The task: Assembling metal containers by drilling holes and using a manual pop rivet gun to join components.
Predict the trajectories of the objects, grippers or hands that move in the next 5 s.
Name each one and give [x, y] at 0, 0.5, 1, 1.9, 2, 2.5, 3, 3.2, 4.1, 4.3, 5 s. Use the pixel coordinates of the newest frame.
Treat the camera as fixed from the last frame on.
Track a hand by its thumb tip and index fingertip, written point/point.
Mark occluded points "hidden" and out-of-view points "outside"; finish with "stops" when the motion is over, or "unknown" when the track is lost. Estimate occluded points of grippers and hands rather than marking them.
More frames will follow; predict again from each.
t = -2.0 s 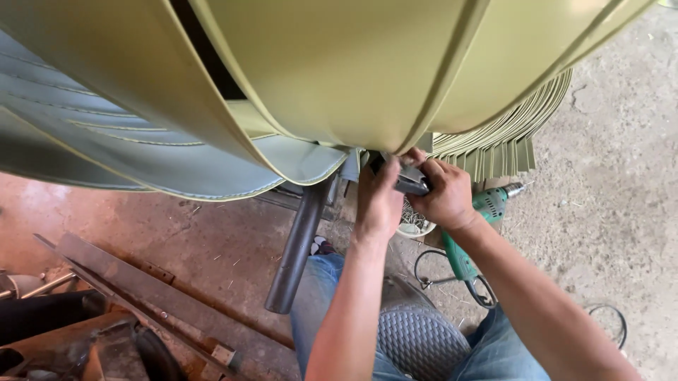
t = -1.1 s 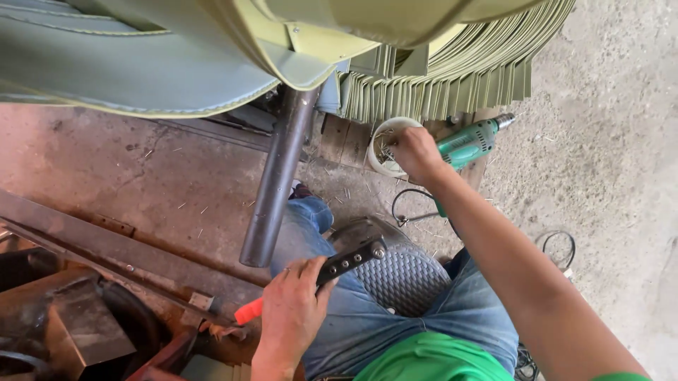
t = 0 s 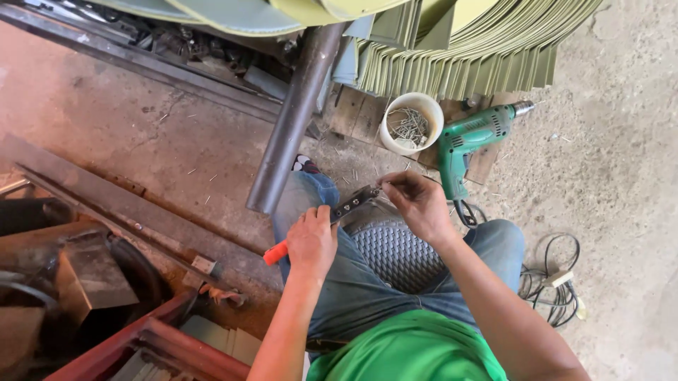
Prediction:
black pop rivet gun with red handles: [335, 215] [334, 216] [342, 199] [350, 199] [363, 183] [423, 110] [424, 107] [431, 105] [422, 127] stops
round olive-green metal vane assembly: [265, 11] [265, 11] [265, 11] [265, 11] [265, 11] [265, 11] [265, 11] [265, 11] outside outside outside
small silver pop rivet: [379, 186] [380, 191] [399, 168] hidden hidden hidden hidden hidden hidden hidden hidden
left hand: [336, 224]/[326, 217] [336, 225]/[326, 216] [342, 215]/[330, 205] [364, 208]/[349, 195] [371, 192]/[355, 181] [420, 119]/[403, 114] [423, 114]/[407, 109] [425, 119]/[410, 107] outside [197, 20]/[163, 6] [358, 53]/[388, 36]
right hand: [386, 187]/[383, 183] [388, 193]/[384, 188] [408, 185]/[413, 184] [361, 211]/[353, 204] [368, 203]/[359, 194] [421, 126]/[428, 129] [430, 120]/[437, 116] [437, 118]/[449, 111] outside outside [397, 22]/outside

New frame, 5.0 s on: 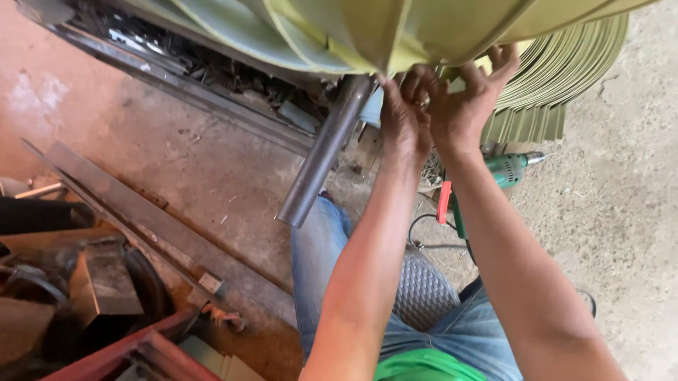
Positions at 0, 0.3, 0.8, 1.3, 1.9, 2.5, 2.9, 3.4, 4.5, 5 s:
green electric drill: [498, 174] [498, 174] [498, 174] [498, 174] [498, 174] [498, 174] [498, 174] [513, 177] [496, 162] [481, 151]
round olive-green metal vane assembly: [387, 30] [391, 47] [389, 44] [356, 38] [336, 40] [335, 30] [326, 24] [331, 5] [316, 10] [321, 8]
left hand: [387, 97]/[415, 84] [387, 64]/[419, 60] [382, 65]/[400, 56] [403, 67]/[406, 61] [400, 60]/[399, 55] [413, 58]/[400, 49] [396, 68]/[387, 65] [403, 58]/[395, 56] [403, 59]/[394, 55] [408, 64]/[404, 59]
right hand: [425, 75]/[440, 58] [420, 62]/[448, 44] [419, 64]/[447, 41] [417, 64]/[456, 34] [428, 61]/[447, 46] [430, 59]/[447, 42] [467, 192]/[503, 179] [475, 218]/[516, 193] [449, 216]/[495, 175] [434, 201]/[483, 168]

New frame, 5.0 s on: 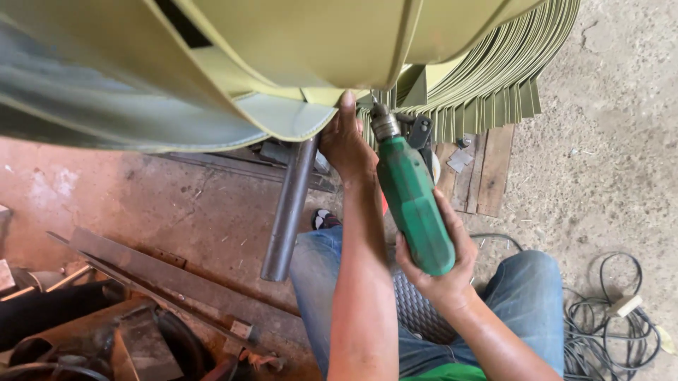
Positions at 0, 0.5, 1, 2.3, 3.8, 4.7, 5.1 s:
black pop rivet gun with red handles: [421, 148] [421, 148] [421, 148] [421, 148] [416, 156] [395, 144] [392, 135]
green electric drill: [413, 199] [417, 183] [426, 190] [509, 234] [469, 173] stops
round olive-green metal vane assembly: [260, 55] [273, 55] [270, 65] [276, 68] [273, 56] [278, 54] [292, 50]
left hand: [347, 98]/[344, 92] [347, 102]/[345, 99] [347, 108]/[348, 104] [344, 107]/[340, 112] [346, 103]/[341, 101] [348, 102]/[343, 101] [353, 111]/[357, 103]
right hand: [401, 235]/[442, 192] [401, 234]/[441, 189] [405, 239]/[443, 192] [471, 273]/[527, 236] [404, 148]/[429, 144] [381, 145]/[407, 133] [384, 146]/[400, 130]

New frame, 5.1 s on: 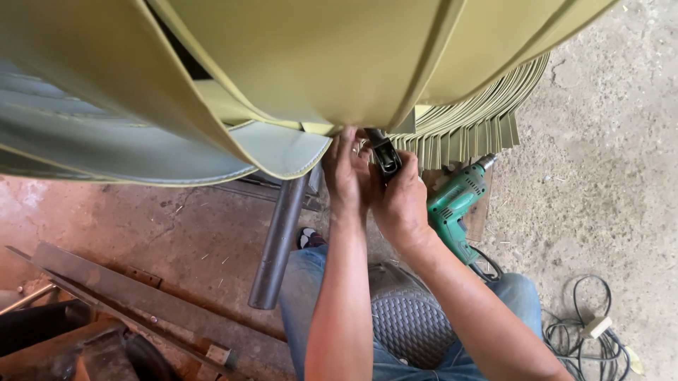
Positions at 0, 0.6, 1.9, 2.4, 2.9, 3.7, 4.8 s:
black pop rivet gun with red handles: [388, 161] [388, 163] [389, 166] [392, 166] [394, 164] [314, 293] [339, 280]
round olive-green metal vane assembly: [286, 72] [237, 112] stops
left hand: [347, 133]/[350, 124] [415, 149]/[364, 117] [418, 151]/[364, 111] [416, 148]/[361, 108] [418, 151]/[358, 108] [339, 290]/[318, 285] [336, 272]/[336, 270]
right hand: [376, 167]/[393, 152] [397, 186]/[415, 145] [399, 187]/[410, 162] [394, 180]/[397, 148] [393, 176]/[399, 145] [400, 202]/[397, 193] [415, 250]/[409, 245]

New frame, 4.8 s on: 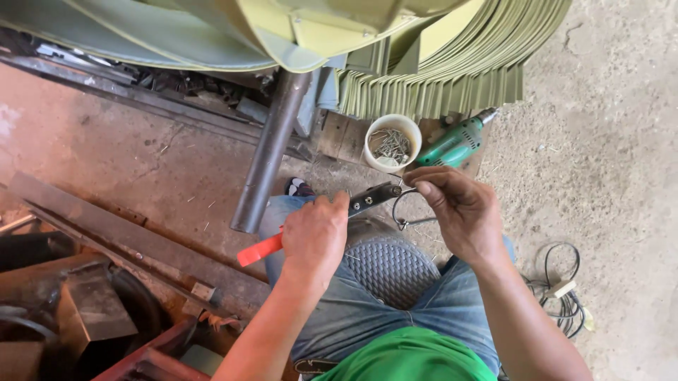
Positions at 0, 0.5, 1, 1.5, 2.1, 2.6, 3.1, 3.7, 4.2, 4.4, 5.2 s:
black pop rivet gun with red handles: [341, 211] [386, 207] [371, 234] [380, 239] [386, 236] [355, 230] [347, 234] [343, 234] [342, 239] [337, 238] [410, 131]
small silver pop rivet: [403, 183] hidden hidden hidden hidden [415, 189] [403, 189] [395, 181] hidden hidden hidden
left hand: [335, 212]/[336, 209] [400, 221]/[378, 210] [371, 270]/[354, 244] [388, 269]/[364, 251] [389, 261]/[368, 245] [346, 253]/[332, 244] [342, 256]/[326, 241] [338, 260]/[318, 255] [339, 265]/[317, 264] [337, 266]/[314, 262] [404, 151]/[389, 157]
right hand: [419, 184]/[413, 179] [423, 180]/[412, 184] [371, 233]/[377, 249] [353, 223]/[354, 239] [358, 234]/[352, 237] [429, 189]/[429, 194] [411, 194]/[416, 188] [398, 192]/[402, 180] [347, 253]/[341, 217] [344, 248]/[338, 236] [413, 148]/[421, 144]

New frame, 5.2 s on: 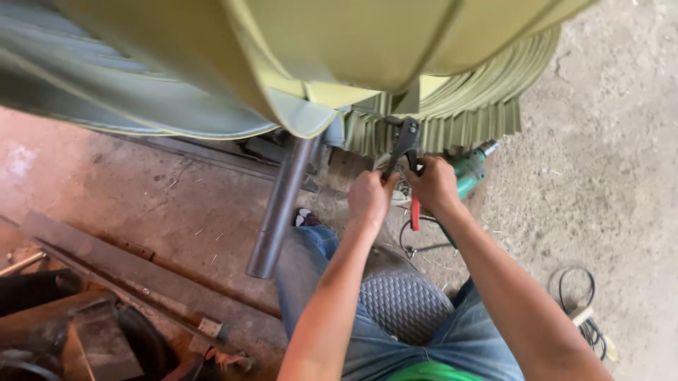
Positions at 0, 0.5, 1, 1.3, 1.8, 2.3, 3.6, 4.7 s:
black pop rivet gun with red handles: [403, 159] [344, 223] stops
green electric drill: [466, 175] [466, 175] [466, 175] [466, 175] [466, 175] [466, 175] [538, 231] [423, 206]
round olive-green metal vane assembly: [286, 55] [310, 38] [360, 38] [379, 42] [348, 58] [346, 62] [272, 37] [270, 46]
left hand: [399, 175]/[385, 181] [291, 113]/[325, 88] [337, 101]/[367, 72] [355, 107]/[369, 78] [344, 82]/[352, 71] [356, 80]/[356, 74] [344, 88]/[331, 82] [349, 89]/[339, 85]
right hand: [408, 172]/[417, 167] [516, 44]/[465, 22] outside [517, 46]/[490, 18] [363, 82]/[368, 66] [369, 82]/[380, 62] [522, 277]/[555, 226] [414, 244]/[455, 198]

